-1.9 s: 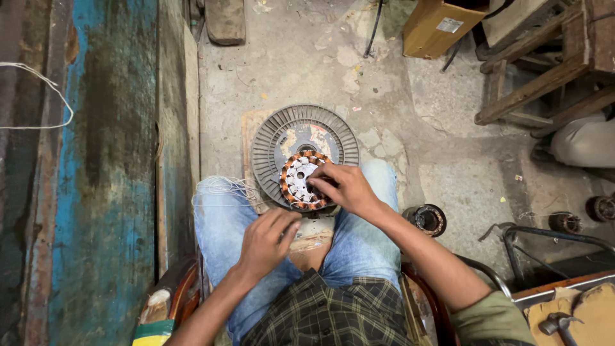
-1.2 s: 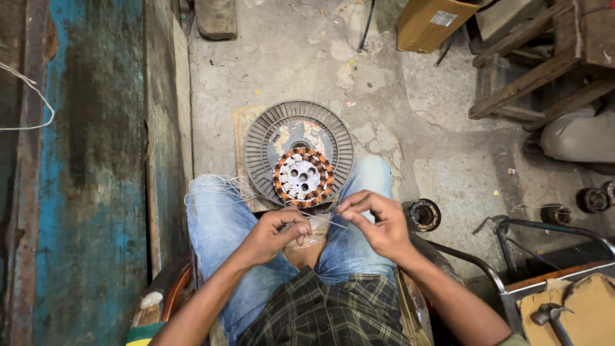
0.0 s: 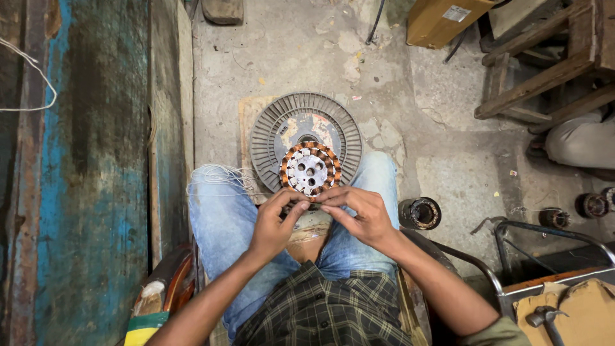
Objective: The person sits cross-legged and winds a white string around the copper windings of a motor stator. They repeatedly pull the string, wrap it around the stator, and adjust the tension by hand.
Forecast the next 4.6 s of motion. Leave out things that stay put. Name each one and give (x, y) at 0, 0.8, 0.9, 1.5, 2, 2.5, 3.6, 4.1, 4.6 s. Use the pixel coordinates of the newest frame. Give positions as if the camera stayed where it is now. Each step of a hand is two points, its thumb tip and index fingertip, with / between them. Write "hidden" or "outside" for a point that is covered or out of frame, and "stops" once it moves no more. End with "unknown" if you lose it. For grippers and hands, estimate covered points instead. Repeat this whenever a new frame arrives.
white string: (312, 199) (309, 196) (309, 196) (308, 197) (309, 198) (309, 197) (354, 190) (325, 191) (361, 180)
left hand: (306, 205)/(305, 201) (298, 206)/(301, 201) (298, 207)/(298, 200) (299, 207)/(297, 200) (307, 213)/(303, 199) (308, 212)/(309, 204) (288, 209)/(291, 223) (293, 204)/(292, 209) (292, 209)/(294, 208)
right hand: (327, 210)/(329, 205) (330, 180)/(334, 179) (330, 182)/(334, 181) (323, 171)/(328, 170) (322, 182)/(326, 179) (315, 192)/(315, 180) (546, 186)/(535, 183) (366, 209)/(362, 192) (578, 150)/(600, 131)

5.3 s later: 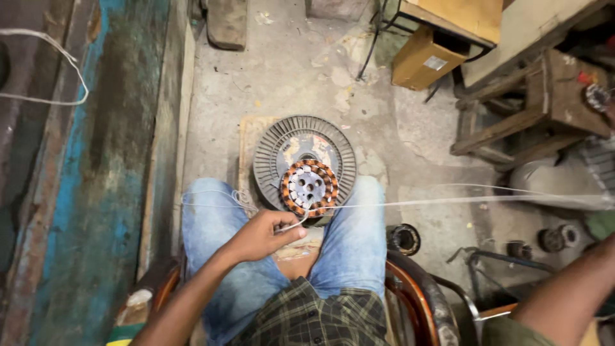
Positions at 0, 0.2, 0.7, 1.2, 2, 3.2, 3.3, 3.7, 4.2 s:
white string: (370, 205) (360, 216) (369, 201) (321, 210) (317, 213) (342, 210) (342, 209) (310, 211) (328, 209)
left hand: (305, 237)/(300, 238) (310, 240)/(304, 241) (307, 229)/(299, 232) (311, 235)/(300, 239) (309, 241)/(306, 245) (299, 220)/(303, 216) (300, 216)/(303, 213) (305, 214)/(310, 213) (302, 217)/(299, 196)
right hand: (556, 181)/(562, 160) (444, 191)/(443, 164) (568, 175)/(560, 156) (338, 244)/(342, 246) (344, 233)/(338, 233) (380, 215)/(374, 214) (386, 213)/(384, 205) (319, 231)/(314, 216) (329, 230)/(325, 223)

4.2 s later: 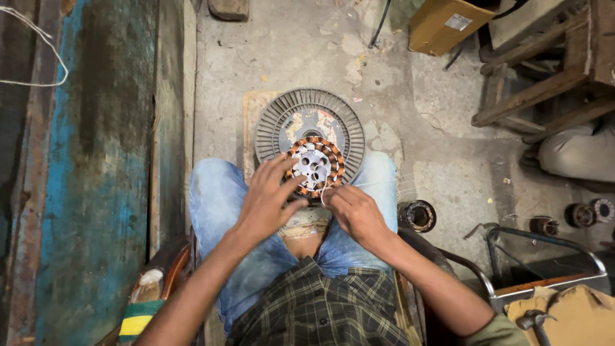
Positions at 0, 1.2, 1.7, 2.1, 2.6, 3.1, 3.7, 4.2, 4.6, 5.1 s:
white string: (332, 188) (315, 182) (324, 188) (343, 186) (358, 234) (339, 207) (317, 198) (315, 206) (316, 235) (306, 176)
left hand: (304, 197)/(300, 175) (308, 198)/(311, 182) (321, 202)/(313, 177) (319, 198)/(313, 178) (319, 202)/(313, 181) (320, 201)/(314, 179) (306, 201)/(313, 181) (308, 208)/(311, 187) (319, 248)/(321, 234) (305, 233)/(305, 224)
right hand: (333, 209)/(328, 202) (312, 159)/(313, 156) (308, 159)/(311, 157) (367, 161)/(374, 147) (393, 278)/(389, 285) (330, 211)/(341, 189) (325, 212)/(324, 230) (307, 227)/(311, 237) (343, 228)/(342, 231) (281, 220)/(277, 204)

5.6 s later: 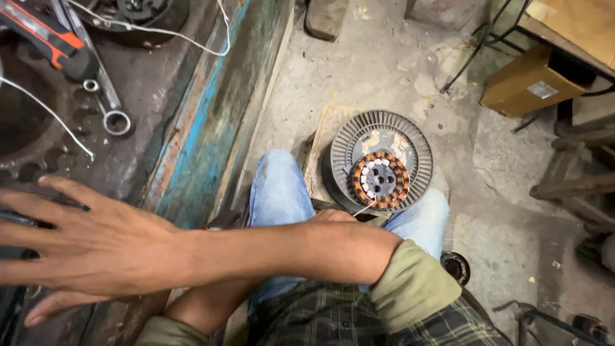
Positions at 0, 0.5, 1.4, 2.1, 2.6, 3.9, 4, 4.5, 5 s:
white string: (363, 210) (366, 214) (385, 234) (382, 203) (369, 189) (359, 183) (350, 184) (359, 184) (363, 187)
left hand: (365, 249)/(358, 241) (365, 244)/(362, 234) (365, 240)/(360, 237) (343, 188)/(336, 181) (302, 166)/(308, 171) (275, 145)/(276, 142) (297, 158)/(275, 136) (282, 151)/(287, 153) (304, 169)/(312, 170)
right hand: (40, 319)/outside (113, 273)/(77, 212) (422, 237)/(415, 240) (442, 220)/(440, 219) (445, 229)/(447, 224) (455, 221)/(455, 218) (426, 231)/(422, 226) (432, 229)/(432, 221) (433, 228)/(432, 223)

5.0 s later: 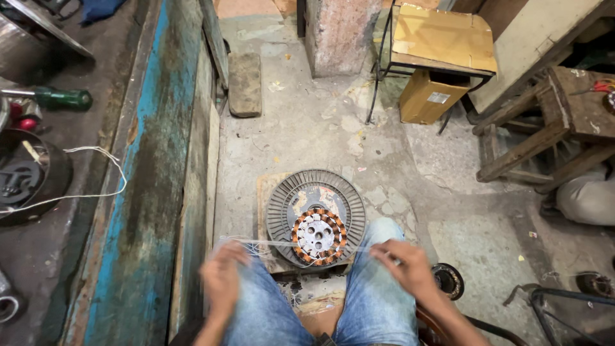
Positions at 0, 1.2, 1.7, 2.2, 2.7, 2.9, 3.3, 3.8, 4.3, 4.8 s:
white string: (293, 244) (302, 241) (314, 271) (319, 299) (325, 306) (324, 276) (328, 265) (332, 274) (328, 293) (322, 288)
left hand: (235, 249)/(244, 246) (232, 254)/(235, 242) (269, 273)/(274, 273) (313, 307)/(317, 300) (323, 315)/(327, 288) (291, 283)/(301, 278) (288, 290)/(299, 294) (304, 297)/(316, 290) (319, 300)/(322, 294) (308, 288)/(308, 283)
right hand: (372, 255)/(371, 250) (383, 248)/(381, 244) (357, 277)/(352, 271) (345, 298)/(343, 290) (338, 312)/(335, 305) (356, 282)/(352, 278) (385, 239)/(386, 236) (361, 261)/(353, 258) (338, 288)/(339, 283) (343, 290)/(340, 282)

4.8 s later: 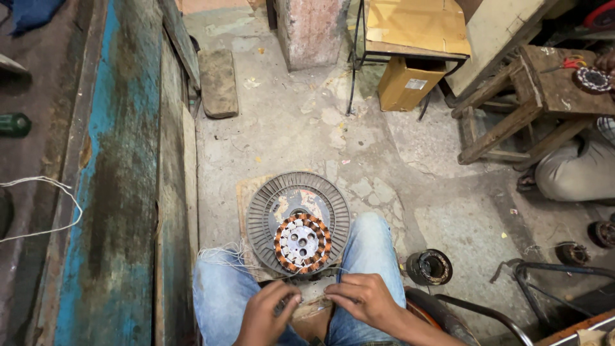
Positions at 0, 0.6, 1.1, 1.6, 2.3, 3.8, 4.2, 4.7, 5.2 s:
white string: (311, 299) (314, 306) (303, 276) (304, 272) (303, 270) (279, 276) (302, 270) (361, 254) (355, 254)
left hand: (298, 300)/(297, 294) (304, 308)/(299, 306) (296, 291)/(290, 290) (287, 286)/(287, 279) (292, 289)/(290, 283) (314, 301)/(313, 297) (295, 306)/(306, 312) (278, 282)/(284, 286) (298, 304)/(299, 308)
right hand: (332, 299)/(329, 292) (326, 315)/(332, 310) (323, 277)/(324, 275) (323, 249)/(326, 248) (319, 240)/(323, 239) outside/(293, 338) (351, 310)/(340, 307) (499, 190)/(517, 181) (540, 195)/(530, 191)

